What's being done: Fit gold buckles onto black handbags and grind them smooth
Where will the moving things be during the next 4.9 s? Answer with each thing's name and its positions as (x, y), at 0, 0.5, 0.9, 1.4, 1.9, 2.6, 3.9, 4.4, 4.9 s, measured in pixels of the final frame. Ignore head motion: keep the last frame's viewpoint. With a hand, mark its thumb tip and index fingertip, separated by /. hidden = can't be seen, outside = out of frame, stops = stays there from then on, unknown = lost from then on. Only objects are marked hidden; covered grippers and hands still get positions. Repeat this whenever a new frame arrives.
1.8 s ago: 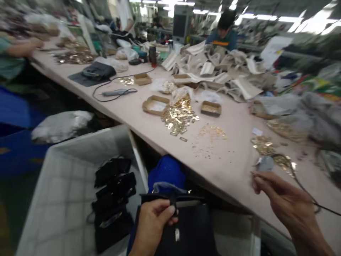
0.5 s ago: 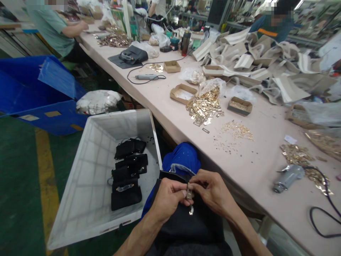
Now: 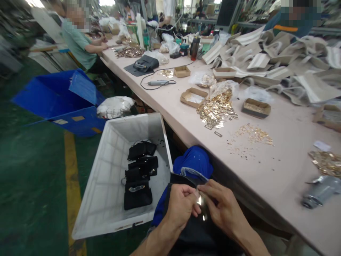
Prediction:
black handbag: (200, 233) (198, 226) (202, 231) (208, 231) (206, 231) (203, 232) hidden hidden hidden
gold buckle: (200, 200) (199, 196) (206, 187) (211, 188) (208, 188) (205, 188) hidden hidden hidden
left hand: (202, 192)/(201, 198) (200, 196)/(202, 195) (204, 187)/(208, 197) (207, 188)/(211, 196) (205, 187)/(207, 195) (201, 187)/(203, 195) unknown
right hand: (203, 193)/(195, 192) (207, 197)/(196, 193) (207, 193)/(206, 199) (213, 190)/(216, 204) (210, 190)/(215, 203) (205, 193)/(211, 203) unknown

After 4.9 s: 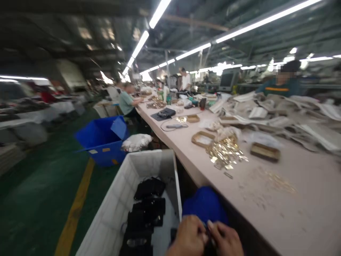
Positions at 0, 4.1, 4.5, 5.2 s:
black handbag: hidden hidden (202, 225) (196, 242)

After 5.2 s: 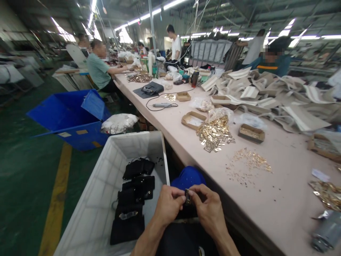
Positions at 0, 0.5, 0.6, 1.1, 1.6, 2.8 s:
black handbag: (186, 238) (192, 239) (194, 239) (201, 239) (206, 250) outside
gold buckle: (188, 196) (189, 199) (189, 199) (190, 202) (193, 204) (194, 204)

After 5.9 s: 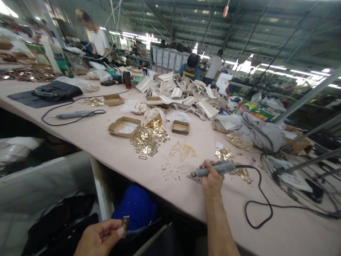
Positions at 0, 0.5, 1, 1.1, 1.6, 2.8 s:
black handbag: hidden (153, 244) outside outside outside hidden
gold buckle: hidden (125, 225) (127, 238) (129, 238) (126, 242) hidden
gray corded rotary tool: (216, 169) (218, 171) (181, 202) (175, 206) (163, 213) (128, 238)
right hand: (206, 160)/(210, 163) (208, 161)/(213, 164) (160, 196)/(166, 195) (151, 200)/(158, 198) (139, 207)/(149, 202) outside/(113, 250)

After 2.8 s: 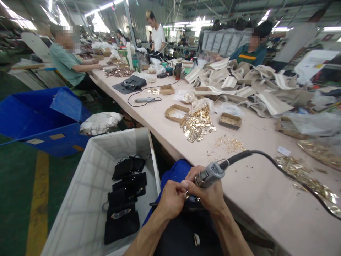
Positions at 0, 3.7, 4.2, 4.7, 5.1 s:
gray corded rotary tool: (209, 176) (277, 161) (295, 165) (265, 185) (243, 188)
right hand: (183, 181)/(190, 182) (282, 149)/(280, 154) (294, 152)/(294, 156) (266, 168)/(267, 171) (236, 171)/(241, 174)

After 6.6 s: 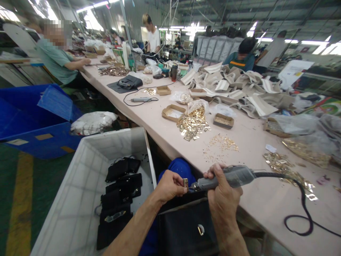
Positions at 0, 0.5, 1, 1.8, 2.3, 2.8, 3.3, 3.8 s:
gold buckle: (185, 184) (186, 184) (187, 184) (186, 188) stops
left hand: (188, 192)/(186, 188) (189, 193)/(187, 189) (189, 192)/(187, 189) (189, 196)/(187, 191) (190, 197)/(188, 193) (191, 200)/(189, 195) (190, 199)/(188, 195) (190, 194)/(187, 193)

